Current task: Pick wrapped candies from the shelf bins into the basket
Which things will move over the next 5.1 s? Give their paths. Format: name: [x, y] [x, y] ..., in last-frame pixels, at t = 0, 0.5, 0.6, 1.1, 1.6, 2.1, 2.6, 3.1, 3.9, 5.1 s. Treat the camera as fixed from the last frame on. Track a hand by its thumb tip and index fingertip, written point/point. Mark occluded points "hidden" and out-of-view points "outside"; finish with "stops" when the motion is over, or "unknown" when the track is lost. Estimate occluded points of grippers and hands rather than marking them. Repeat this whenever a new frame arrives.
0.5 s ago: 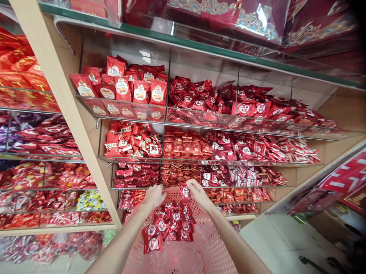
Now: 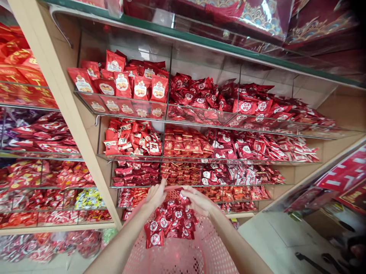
pink perforated plastic basket: [178, 239] [181, 239] [181, 239] [182, 238] [185, 235] [184, 235] [183, 236] [184, 236] stops
red wrapped candy with white round label: [184, 196] [172, 213] [170, 213] hidden hidden hidden hidden hidden hidden hidden
right hand: [182, 193]/[180, 190] [172, 216]/[171, 209] [171, 217]/[169, 211] [172, 214]/[169, 213] [161, 236]/[160, 214] [164, 235]/[161, 215] [166, 231]/[164, 218] [155, 243]/[160, 218] [158, 230]/[162, 213] [169, 227]/[164, 217]

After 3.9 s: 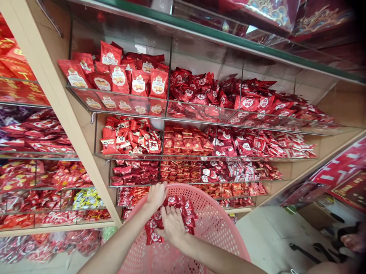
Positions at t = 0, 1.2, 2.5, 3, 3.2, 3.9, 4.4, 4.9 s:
pink perforated plastic basket: [184, 235] [183, 236] [184, 211] [184, 214] [186, 220] [183, 232] stops
red wrapped candy with white round label: hidden hidden hidden [202, 92] [208, 90] [182, 186] [177, 198] [177, 203]
right hand: [159, 227]/[162, 211] [170, 225]/[165, 215] [204, 99]/[203, 93] [200, 100]/[196, 89] [204, 95]/[205, 82] [185, 182]/[180, 185] [180, 191]/[173, 194] [178, 195]/[173, 198]

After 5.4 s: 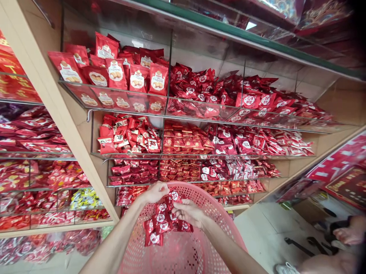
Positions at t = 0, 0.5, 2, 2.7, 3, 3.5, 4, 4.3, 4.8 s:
pink perforated plastic basket: [181, 234] hidden [185, 217] [183, 205] [183, 204] [184, 206] [182, 220] [184, 227] [185, 229]
red wrapped candy with white round label: hidden hidden hidden hidden [186, 83] [203, 118] [183, 169] [178, 194] [172, 199]
right hand: [174, 204]/[174, 208] [178, 198]/[178, 201] [205, 126]/[204, 126] [175, 94]/[178, 93] [187, 77]/[191, 86] [214, 118]/[213, 120] [188, 182]/[183, 179] [183, 199]/[182, 201] [179, 204]/[176, 204]

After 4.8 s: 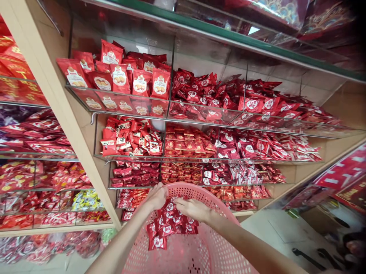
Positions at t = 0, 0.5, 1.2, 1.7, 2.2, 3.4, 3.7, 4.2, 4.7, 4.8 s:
pink perforated plastic basket: [186, 235] [186, 235] [185, 226] [184, 212] hidden [189, 224] [189, 228] [190, 235] stops
red wrapped candy with white round label: hidden hidden hidden hidden hidden [197, 147] [187, 176] [191, 197] [178, 201] [177, 202]

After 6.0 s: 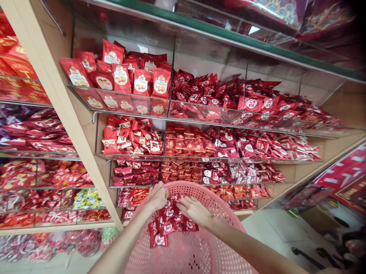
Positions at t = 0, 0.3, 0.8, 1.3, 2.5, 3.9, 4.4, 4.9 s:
pink perforated plastic basket: [188, 234] [187, 226] [186, 211] [187, 213] [187, 233] [185, 211] stops
red wrapped candy with white round label: hidden hidden hidden [193, 96] [185, 201] hidden hidden hidden
right hand: [181, 210]/[177, 206] [182, 207]/[179, 198] [209, 90]/[209, 93] [193, 98]/[199, 99] [186, 198]/[189, 203] [189, 101]/[200, 101] [183, 110]/[195, 107] [189, 97]/[200, 96]

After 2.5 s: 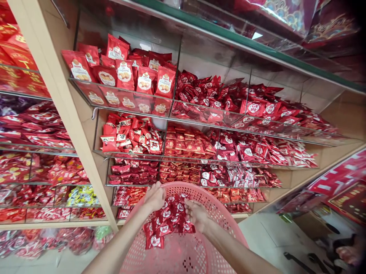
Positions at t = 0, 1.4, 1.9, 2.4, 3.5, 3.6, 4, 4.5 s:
pink perforated plastic basket: [183, 234] [182, 212] [183, 212] [183, 211] [184, 217] [183, 220] [182, 230] [183, 235]
red wrapped candy with white round label: hidden hidden hidden [202, 98] [189, 154] [184, 168] [190, 185] [192, 189]
left hand: [162, 196]/[163, 199] [164, 194]/[164, 194] [164, 194]/[164, 196] [164, 195]/[163, 196] [164, 196]/[163, 195] [164, 196]/[163, 196] [165, 196]/[163, 199] [172, 203]/[165, 200]
right hand: [183, 199]/[187, 204] [192, 101]/[203, 102] [186, 110]/[198, 108] [193, 98]/[204, 97] [191, 161]/[190, 145] [188, 174]/[186, 159] [189, 185]/[189, 184] [188, 189]/[190, 193]

